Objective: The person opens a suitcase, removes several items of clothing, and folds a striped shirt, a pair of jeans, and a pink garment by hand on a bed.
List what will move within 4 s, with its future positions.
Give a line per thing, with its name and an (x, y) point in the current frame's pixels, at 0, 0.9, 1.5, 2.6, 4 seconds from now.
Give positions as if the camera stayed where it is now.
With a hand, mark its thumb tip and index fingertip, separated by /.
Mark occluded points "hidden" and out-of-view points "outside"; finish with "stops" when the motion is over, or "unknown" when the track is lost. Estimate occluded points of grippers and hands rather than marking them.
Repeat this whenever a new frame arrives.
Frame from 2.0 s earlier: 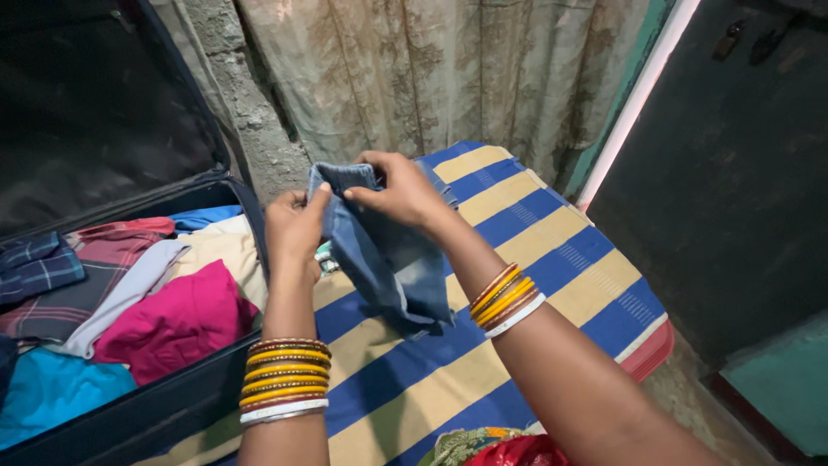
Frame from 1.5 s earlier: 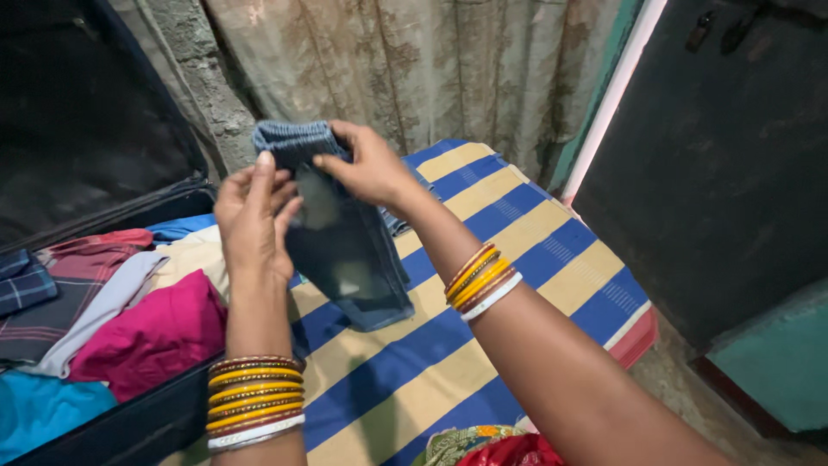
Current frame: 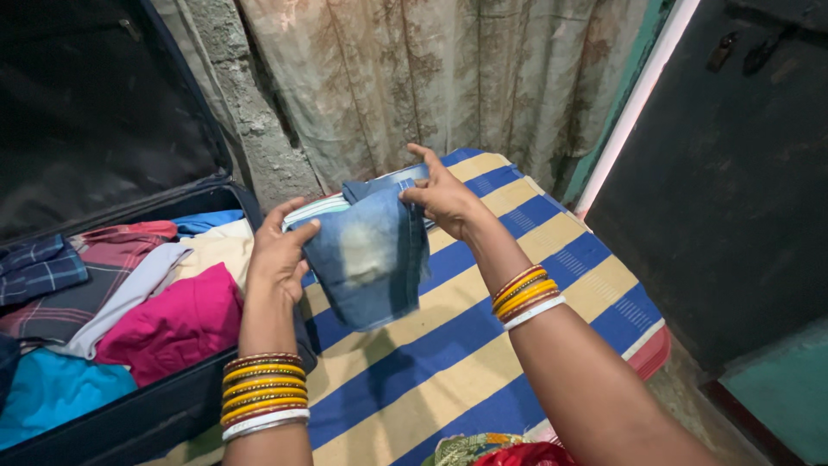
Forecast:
small faded blue denim shorts: (366, 256) (373, 241) (354, 244) (338, 204) (389, 259)
left hand: (318, 225)/(298, 200) (330, 219)/(310, 197) (314, 205)/(302, 200) (299, 214)/(326, 191) (352, 287)/(340, 276)
right hand: (401, 200)/(409, 148) (369, 202)/(371, 191) (377, 248)/(381, 242) (318, 227)/(317, 190) (417, 251)/(429, 229)

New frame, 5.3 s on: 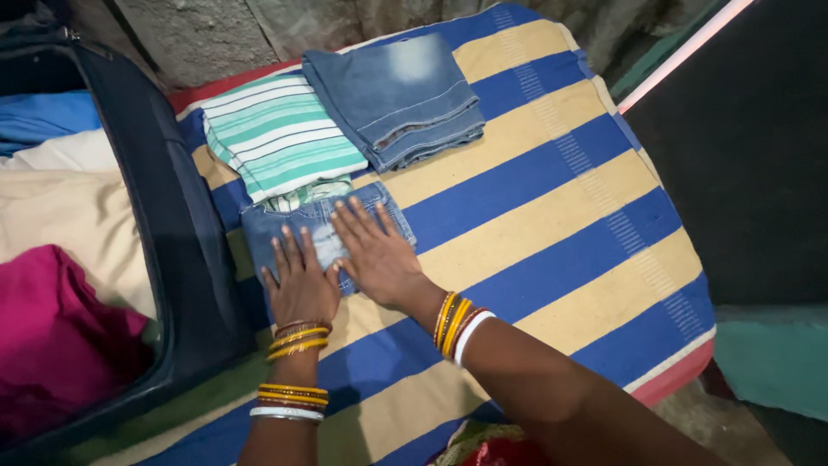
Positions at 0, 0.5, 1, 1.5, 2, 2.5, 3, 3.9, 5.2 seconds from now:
pink garment: (58, 343) (58, 343) (58, 343) outside outside (236, 296) (265, 332) (346, 326) (331, 321)
left hand: (336, 263)/(301, 229) (330, 276)/(276, 246) (299, 249)/(251, 207) (43, 343)/outside (54, 382)/outside (165, 295)/(97, 241) (52, 203)/(91, 141) (219, 240)/(304, 193) (344, 279)/(179, 142)
right hand: (339, 261)/(334, 215) (349, 258)/(353, 210) (292, 218)/(313, 184) (75, 305)/(118, 257) (25, 275)/(57, 292) (126, 127)/(171, 86) (197, 338)/(238, 215) (300, 205)/(303, 136) (261, 318)/(245, 129)

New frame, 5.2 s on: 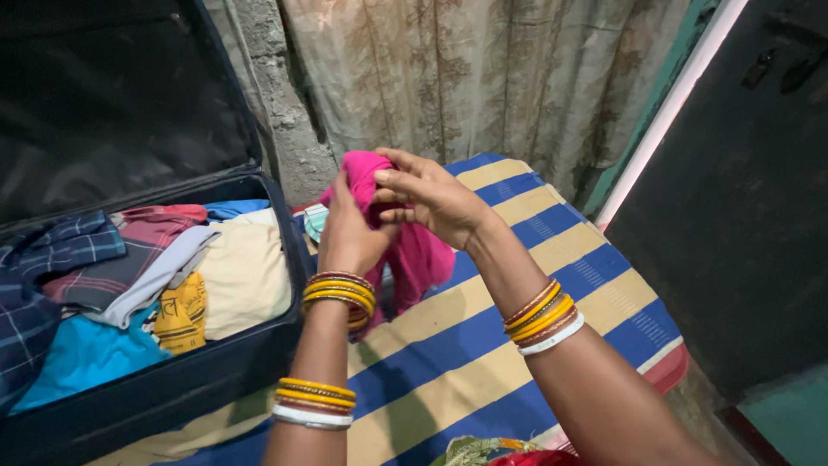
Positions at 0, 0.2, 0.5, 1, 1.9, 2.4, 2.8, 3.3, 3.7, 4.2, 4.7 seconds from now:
pink garment: (395, 239) (393, 247) (387, 258) (402, 234) (404, 258) (388, 244) (390, 251) (390, 223) (394, 265) (407, 227) (366, 256)
left hand: (400, 220)/(350, 166) (341, 205)/(336, 170) (339, 203)/(338, 168) (322, 208)/(318, 187) (358, 200)/(335, 184) (348, 194)/(321, 176) (377, 164)/(342, 156) (318, 180)/(294, 183) (341, 198)/(334, 187) (323, 205)/(331, 220) (317, 188)/(329, 178)
right hand: (385, 175)/(373, 154) (381, 190)/(373, 168) (379, 231)/(385, 194) (395, 174)/(406, 168) (375, 187)/(386, 164) (383, 191)/(378, 167) (386, 185)/(371, 166) (413, 161)/(394, 160) (424, 161)/(400, 173) (431, 153)/(409, 163) (356, 225)/(347, 188)

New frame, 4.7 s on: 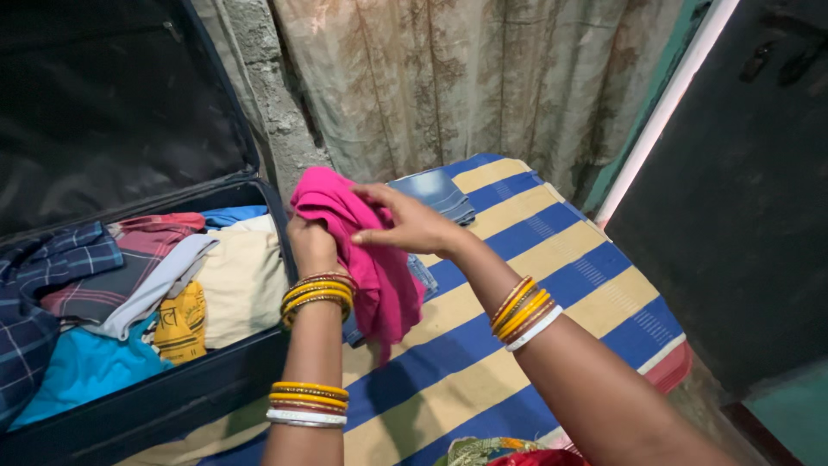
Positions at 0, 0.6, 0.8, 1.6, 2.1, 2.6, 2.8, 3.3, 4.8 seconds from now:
pink garment: (366, 259) (385, 211) (376, 236) (388, 267) (374, 256) (388, 254) (405, 256) (397, 253) (397, 268)
left hand: (316, 192)/(329, 182) (339, 215)/(339, 225) (304, 187)/(320, 195) (309, 175)/(333, 167) (295, 196)/(287, 195) (331, 220)/(303, 196) (343, 202)/(321, 184) (280, 203)/(277, 201) (341, 196)/(339, 184)
right hand: (355, 228)/(346, 192) (421, 142)/(409, 146) (409, 180)/(406, 184) (368, 171)/(374, 174) (388, 153)/(393, 153) (390, 165)/(370, 164) (385, 158)/(367, 162) (406, 165)/(394, 148) (370, 159)/(369, 164)

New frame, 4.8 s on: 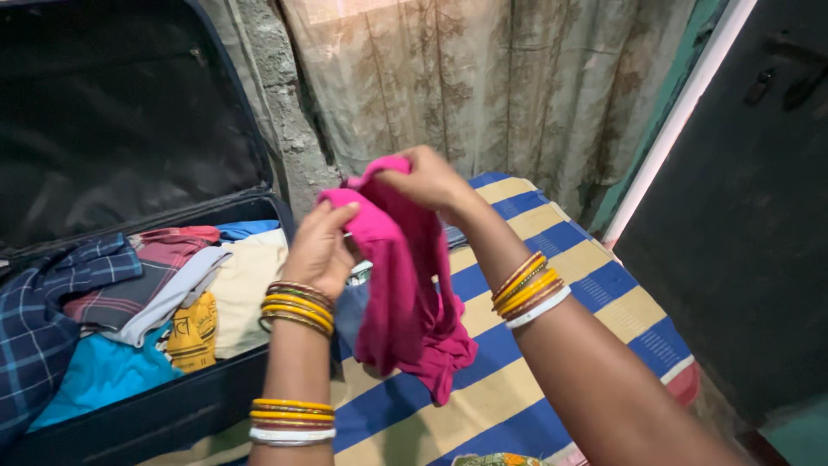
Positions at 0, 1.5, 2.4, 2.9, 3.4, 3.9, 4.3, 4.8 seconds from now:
pink garment: (404, 278) (384, 271) (382, 261) (372, 265) (376, 277) (374, 263) (392, 255) (404, 263)
left hand: (351, 208)/(349, 197) (323, 175)/(307, 173) (295, 160)/(280, 162) (287, 156)/(280, 161) (321, 163)/(305, 171) (309, 151)/(293, 157) (311, 164)/(295, 170) (373, 204)/(374, 217)
right hand: (380, 174)/(378, 179) (394, 201)/(398, 197) (393, 184)/(402, 185) (401, 221)/(401, 215) (390, 222)/(377, 229) (365, 235)/(383, 232) (411, 171)/(409, 167) (396, 183)/(408, 173)

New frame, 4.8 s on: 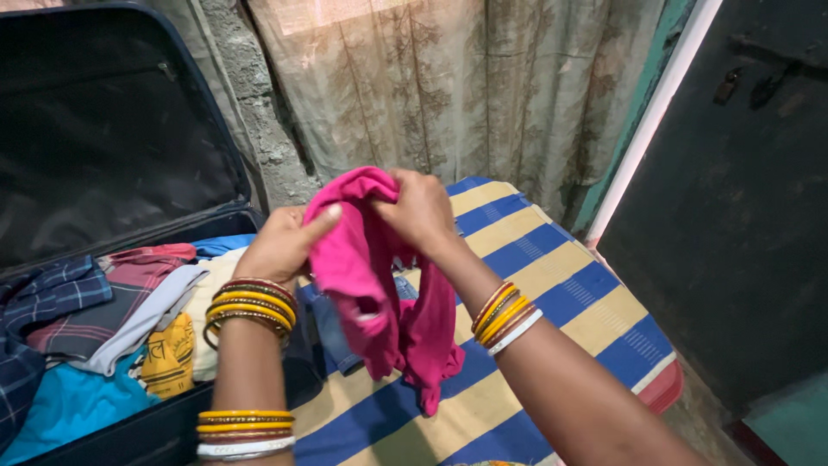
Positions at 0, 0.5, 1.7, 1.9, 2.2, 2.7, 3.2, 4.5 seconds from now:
pink garment: (382, 278) (368, 278) (377, 241) (368, 250) (348, 245) (359, 242) (384, 263) (371, 258)
left hand: (347, 221)/(349, 233) (287, 187)/(301, 182) (341, 209)/(347, 189) (313, 168)/(316, 154) (292, 140)/(300, 127) (272, 145)/(290, 153) (340, 250)/(350, 209) (288, 208)/(318, 194)
right hand: (370, 198)/(383, 187) (382, 189)/(351, 195) (367, 113)/(352, 114) (380, 128)/(354, 143) (385, 156)/(370, 157) (384, 150)/(362, 161) (407, 138)/(389, 142) (407, 137)/(386, 139)

